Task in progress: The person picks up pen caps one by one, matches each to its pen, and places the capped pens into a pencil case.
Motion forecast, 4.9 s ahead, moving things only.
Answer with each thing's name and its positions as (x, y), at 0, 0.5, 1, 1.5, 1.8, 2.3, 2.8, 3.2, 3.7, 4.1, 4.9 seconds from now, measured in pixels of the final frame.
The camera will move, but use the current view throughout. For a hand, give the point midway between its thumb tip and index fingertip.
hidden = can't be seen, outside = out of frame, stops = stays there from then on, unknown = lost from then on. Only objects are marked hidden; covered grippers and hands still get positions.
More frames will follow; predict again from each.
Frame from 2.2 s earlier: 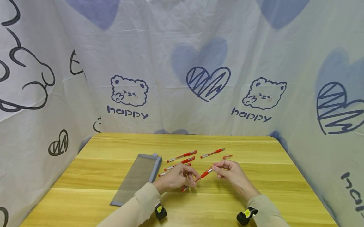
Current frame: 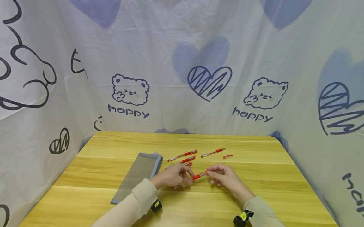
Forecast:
red gel pen: (192, 179) (190, 178) (188, 179) (186, 179) (186, 180) (185, 182) (188, 184) stops
left hand: (191, 178) (188, 177) (185, 178) (184, 178) (184, 178) (183, 178) (185, 173) (186, 167) (192, 160) (196, 156) (204, 153)
right hand: (205, 168) (207, 166) (211, 165) (214, 164) (216, 163) (217, 162) (219, 162) (220, 161) (226, 158) (231, 154) (232, 153)

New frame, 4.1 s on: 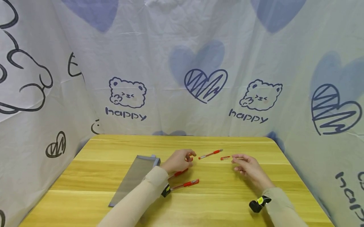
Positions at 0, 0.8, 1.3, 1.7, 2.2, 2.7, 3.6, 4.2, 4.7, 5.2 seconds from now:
red gel pen: (210, 154) (210, 154) (210, 154) (210, 154) (212, 154) (212, 154) (208, 156) (205, 156) (201, 159) (196, 164)
left hand: (193, 158) (202, 154) (204, 150) (204, 151) (205, 152) (205, 152) (202, 155) (199, 156) (193, 160) (188, 165)
right hand: (228, 155) (229, 154) (229, 156) (229, 155) (230, 155) (231, 155) (229, 155) (225, 155) (221, 154) (220, 154)

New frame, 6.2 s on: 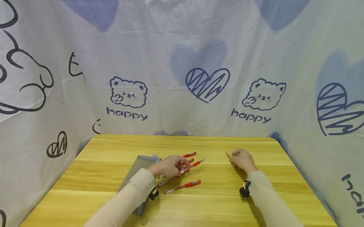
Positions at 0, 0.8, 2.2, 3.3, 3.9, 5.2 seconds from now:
red gel pen: (191, 166) (189, 168) (189, 169) (191, 172) (195, 174) (199, 173)
red and clear pen cap: (228, 155) (227, 158) (210, 167) (207, 171) (209, 171) (211, 170)
left hand: (184, 168) (182, 168) (180, 169) (181, 171) (186, 174) (192, 174)
right hand: (227, 155) (227, 158) (211, 165) (208, 167) (207, 167) (211, 165)

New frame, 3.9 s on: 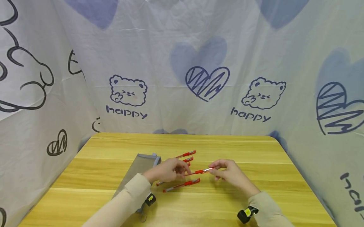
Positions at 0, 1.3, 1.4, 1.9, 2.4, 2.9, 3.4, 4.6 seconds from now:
red gel pen: (195, 173) (199, 172) (199, 172) (201, 173) (200, 171) (201, 170) (201, 171) (199, 173)
left hand: (186, 173) (192, 172) (192, 172) (193, 173) (193, 173) (195, 172) (195, 170) (186, 165)
right hand: (206, 165) (210, 164) (211, 164) (211, 163) (214, 161) (221, 162) (222, 163) (218, 164)

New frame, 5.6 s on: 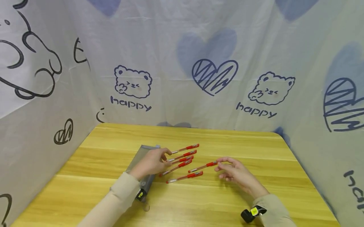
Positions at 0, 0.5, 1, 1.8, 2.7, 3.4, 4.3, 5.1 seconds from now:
red and clear pen cap: (214, 163) (214, 163) hidden hidden hidden hidden (212, 158) (206, 152)
gray mesh pencil case: (140, 163) (140, 163) (143, 177) (144, 173) (142, 171) (140, 173) stops
left hand: (171, 157) (161, 159) (158, 163) (152, 161) (146, 160) stops
right hand: (214, 160) (210, 161) (206, 162) (206, 163) (212, 162) (213, 162) (209, 156) (202, 152)

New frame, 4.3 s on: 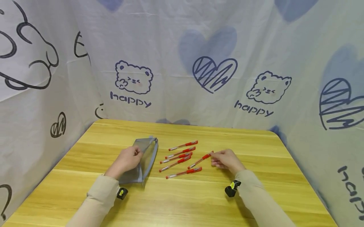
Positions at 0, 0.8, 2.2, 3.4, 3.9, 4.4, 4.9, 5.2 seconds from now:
red gel pen: (201, 160) (199, 158) (208, 155) (208, 155) (198, 152) (184, 150) (173, 150) (167, 151)
red and clear pen cap: (210, 154) (205, 149) (210, 146) (211, 145) (201, 142) (189, 140) (179, 139) (175, 140)
right hand: (208, 153) (200, 149) (206, 146) (207, 145) (198, 142) (186, 139) (178, 137) (173, 138)

